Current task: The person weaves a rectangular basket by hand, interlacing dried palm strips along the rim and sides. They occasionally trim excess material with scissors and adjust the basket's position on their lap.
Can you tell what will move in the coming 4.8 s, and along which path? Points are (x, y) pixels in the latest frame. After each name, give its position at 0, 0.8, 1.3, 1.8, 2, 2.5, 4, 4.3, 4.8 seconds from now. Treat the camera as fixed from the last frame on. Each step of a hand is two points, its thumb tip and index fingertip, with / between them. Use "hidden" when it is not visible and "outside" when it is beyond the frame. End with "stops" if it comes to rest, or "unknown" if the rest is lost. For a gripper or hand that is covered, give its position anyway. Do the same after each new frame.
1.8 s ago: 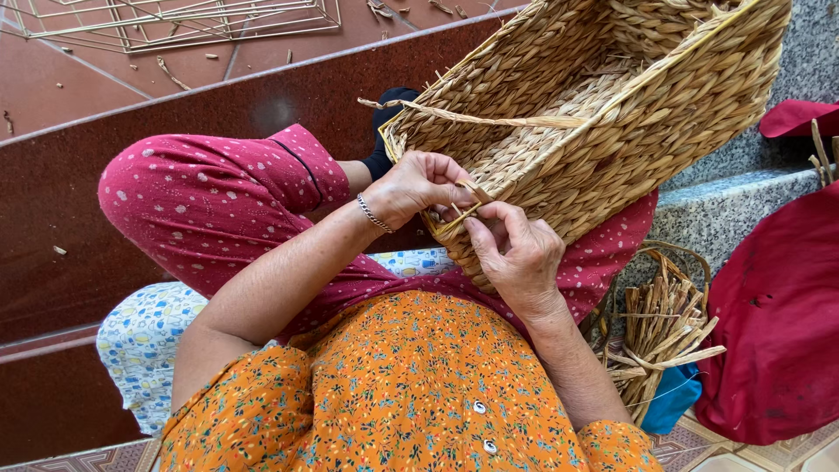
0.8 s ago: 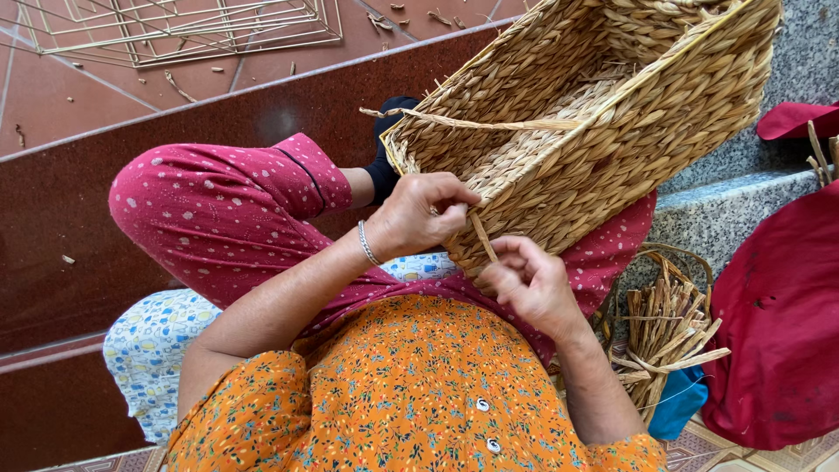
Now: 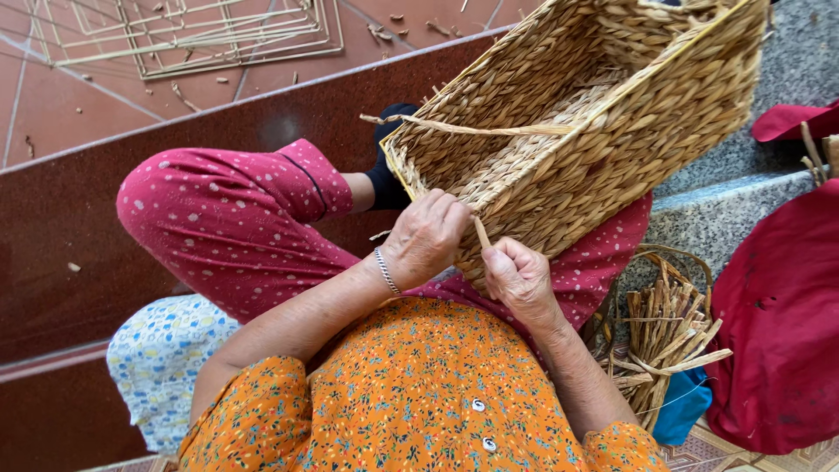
short dried palm strip: (481, 232) (454, 195) (460, 200) (463, 197) (465, 201) (469, 231) (458, 214) stops
left hand: (461, 224)/(464, 217) (446, 170)/(436, 138) (447, 187)/(452, 179) (458, 196)/(464, 189) (458, 201)/(463, 195) (450, 208)/(470, 191) (453, 207)/(452, 191) (450, 194)/(450, 187) (442, 198)/(448, 195)
right hand: (489, 252)/(492, 271) (479, 217)/(486, 187) (487, 239)/(472, 219) (488, 239)/(473, 220) (479, 235)/(477, 223) (478, 238)/(483, 243) (464, 225)/(464, 228) (473, 227)/(474, 211) (466, 248)/(456, 225)

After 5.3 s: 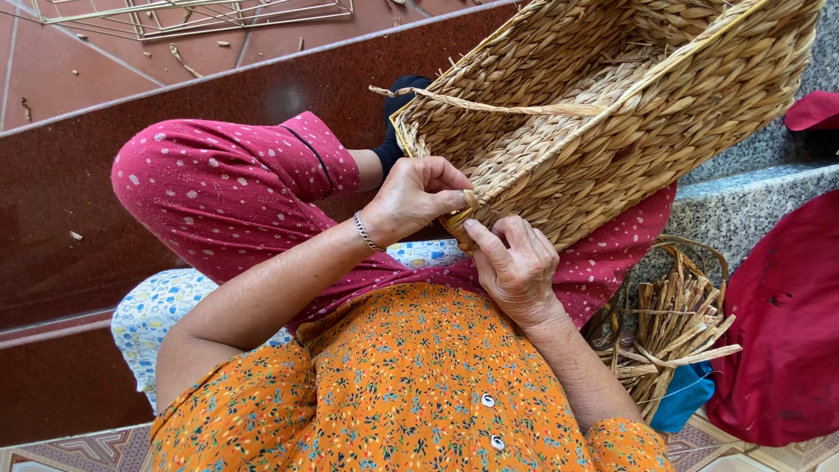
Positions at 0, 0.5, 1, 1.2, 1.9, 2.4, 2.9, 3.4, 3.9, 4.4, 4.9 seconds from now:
rectangular woven basket: (603, 105) (600, 106) (597, 107) (602, 107) (605, 109) (611, 128) (608, 137) (605, 136) (605, 136) (605, 135) (599, 141)
short dried palm strip: (469, 198) (466, 199) (468, 206) (470, 209) (473, 228) (479, 240) (460, 255) stops
long thin dried palm strip: (485, 108) (485, 108) (485, 108) (485, 108) (485, 108) (485, 108) (520, 36) outside outside (462, 78) (503, 147)
left hand: (467, 197)/(468, 189) (461, 197)/(458, 186) (464, 209)/(464, 202) (467, 210)/(472, 202) (468, 211)/(468, 204) (475, 212)/(457, 205) (554, 78)/(551, 87) outside outside outside (578, 116)/(574, 110)
right hand: (480, 240)/(468, 221) (476, 239)/(465, 215) (478, 240)/(466, 223) (477, 240)/(471, 224) (469, 236)/(485, 239) (486, 243)/(502, 248) (594, 198)/(597, 211) (592, 180)/(602, 188) (619, 164)/(627, 167) (622, 129)/(634, 127) (607, 128)/(625, 133)

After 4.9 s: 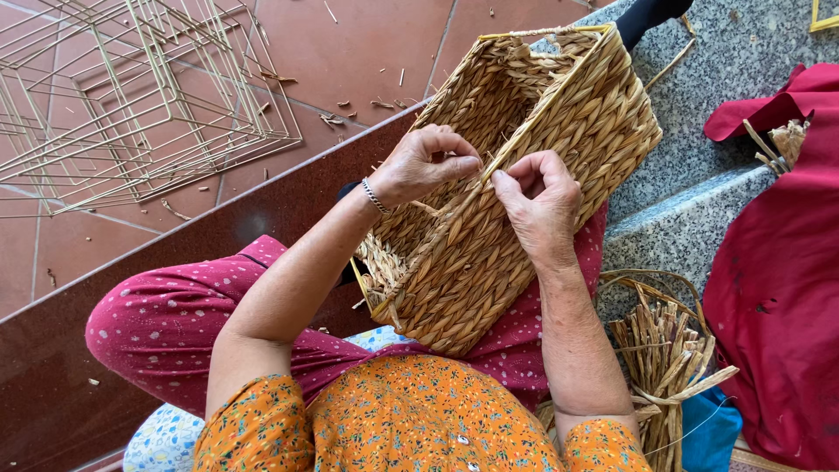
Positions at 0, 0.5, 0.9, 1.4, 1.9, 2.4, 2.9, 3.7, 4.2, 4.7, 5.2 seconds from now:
rectangular woven basket: (503, 181) (504, 182) (502, 181) (502, 170) (502, 169) (499, 173) (481, 175) (466, 172) (466, 173) (482, 174) (515, 182)
long thin dried palm strip: (422, 206) (427, 210) (424, 216) (419, 212) (405, 210) (390, 209) (376, 207) (375, 208) (379, 213) (384, 215) (336, 266)
dark metal scissors: hidden hidden hidden hidden hidden hidden (616, 271) (508, 182) (578, 170) hidden hidden
left hand: (475, 167)/(474, 162) (478, 165)/(488, 162) (475, 165)/(476, 166) (334, 105)/(365, 44) (472, 183)/(474, 184) (460, 185)/(462, 188) (455, 186)/(453, 187) (462, 181)/(456, 185) (479, 186)/(473, 171) (472, 182)/(460, 197) (437, 266)/(424, 264)
right hand: (497, 173)/(512, 174) (496, 173)/(508, 172) (491, 176)/(506, 170) (585, 221)/(588, 216) (568, 345)/(581, 328) (571, 356)/(590, 347) (601, 305)/(626, 246) (511, 219)/(531, 172) (557, 206)/(591, 153) (596, 309)/(615, 292) (582, 304)/(592, 288)

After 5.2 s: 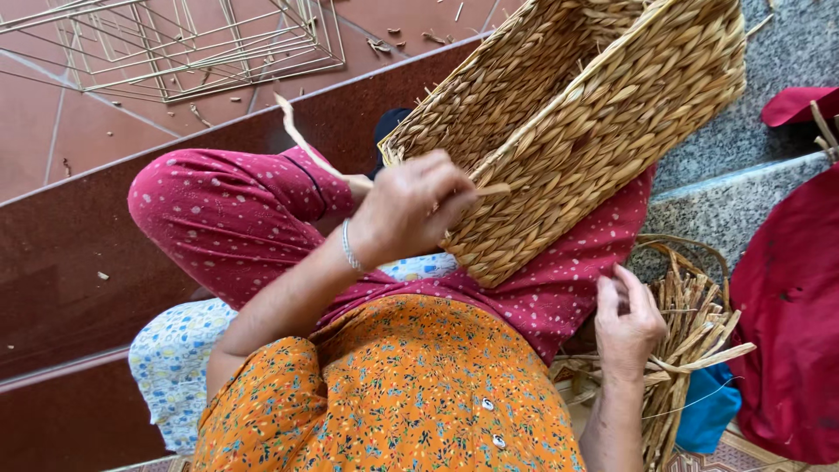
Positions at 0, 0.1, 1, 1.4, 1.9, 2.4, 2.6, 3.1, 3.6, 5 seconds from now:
long thin dried palm strip: (367, 186) (378, 219) (537, 242) (568, 225) (601, 217) (586, 231) (596, 233) (593, 234) (611, 214) (655, 259)
left hand: (473, 200)/(459, 195) (485, 250)/(469, 244) (473, 261)/(473, 274) (503, 256)/(502, 261) (502, 272)/(498, 275) (482, 280)/(480, 285) (489, 284)/(486, 290) (663, 196)/(658, 222) (604, 216)/(586, 239) (513, 252)/(518, 254)
right hand: (603, 282)/(617, 267) (554, 283)/(557, 261) (718, 209)/(695, 210) (539, 243)/(529, 238) (624, 210)/(610, 207) (696, 189)/(689, 185) (730, 186)/(725, 185) (713, 182)/(683, 181) (750, 165)/(717, 168) (799, 269)/(779, 260)

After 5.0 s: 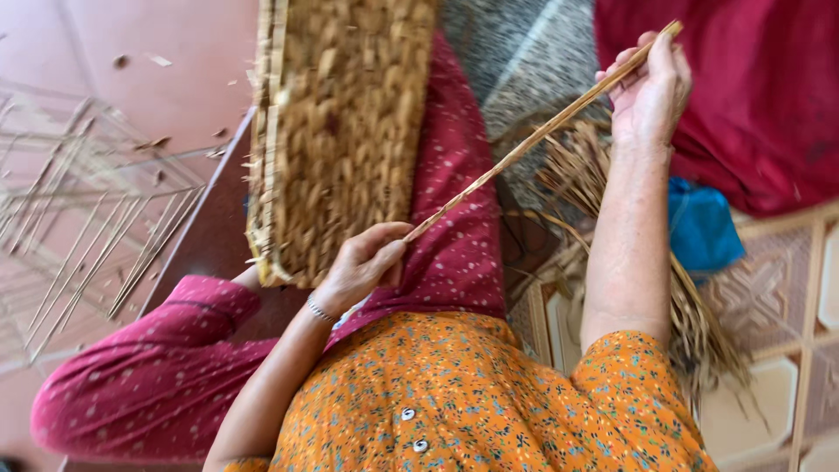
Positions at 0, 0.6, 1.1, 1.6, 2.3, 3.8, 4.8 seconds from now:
long thin dried palm strip: (531, 140) (624, 232) hidden hidden hidden hidden hidden
tied bundle of dried palm strips: (642, 249) (649, 247) (603, 257) (604, 259) (623, 224) (569, 211) (590, 231)
long tapered dried palm strip: hidden hidden hidden hidden hidden (178, 194) (637, 276)
left hand: (399, 241)/(411, 236) (392, 239)/(403, 233) (447, 243)/(451, 233) (501, 224)/(515, 195) (526, 172)/(532, 160) outside (488, 144)/(492, 89)
right hand: (675, 31)/(652, 39) (621, 188)/(647, 178) (523, 239)/(559, 221) (544, 254)/(577, 224) (562, 233)/(624, 205) (557, 226)/(582, 207) (623, 265)/(627, 259)

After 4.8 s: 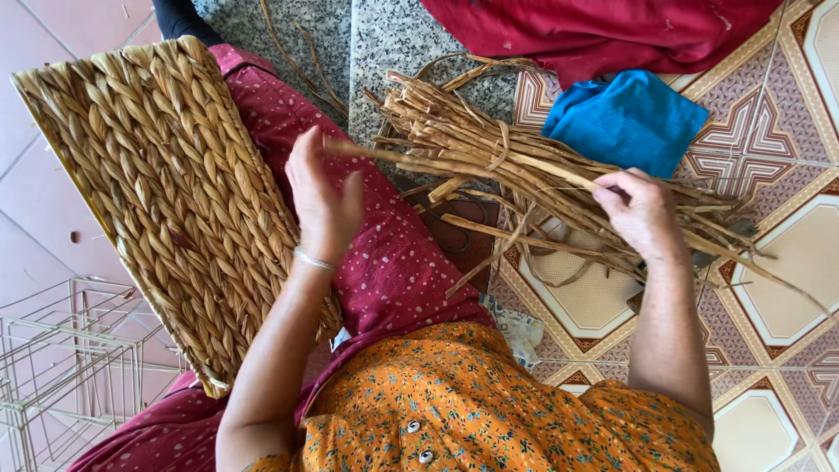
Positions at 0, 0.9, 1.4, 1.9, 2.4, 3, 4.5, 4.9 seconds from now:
dark metal scissors: (456, 228) (456, 228) (456, 228) (456, 228) (456, 228) (456, 228) (456, 228) (493, 205)
long thick dried palm strip: hidden hidden hidden hidden (471, 145) (467, 160) (189, 236) (196, 244)
left hand: (357, 164)/(317, 120) (457, 173)/(459, 145) (454, 181)/(461, 146) (453, 171)/(446, 140) (428, 123)/(429, 123) (429, 141)/(431, 135) (30, 381)/(27, 371) (65, 395)/(57, 390)
right hand: (595, 191)/(597, 183) (623, 193)/(623, 179) (486, 126)/(502, 110) (515, 119)/(524, 125) (530, 123)/(530, 127) (524, 123)/(530, 130) (547, 145)/(546, 146) (504, 212)/(499, 199)

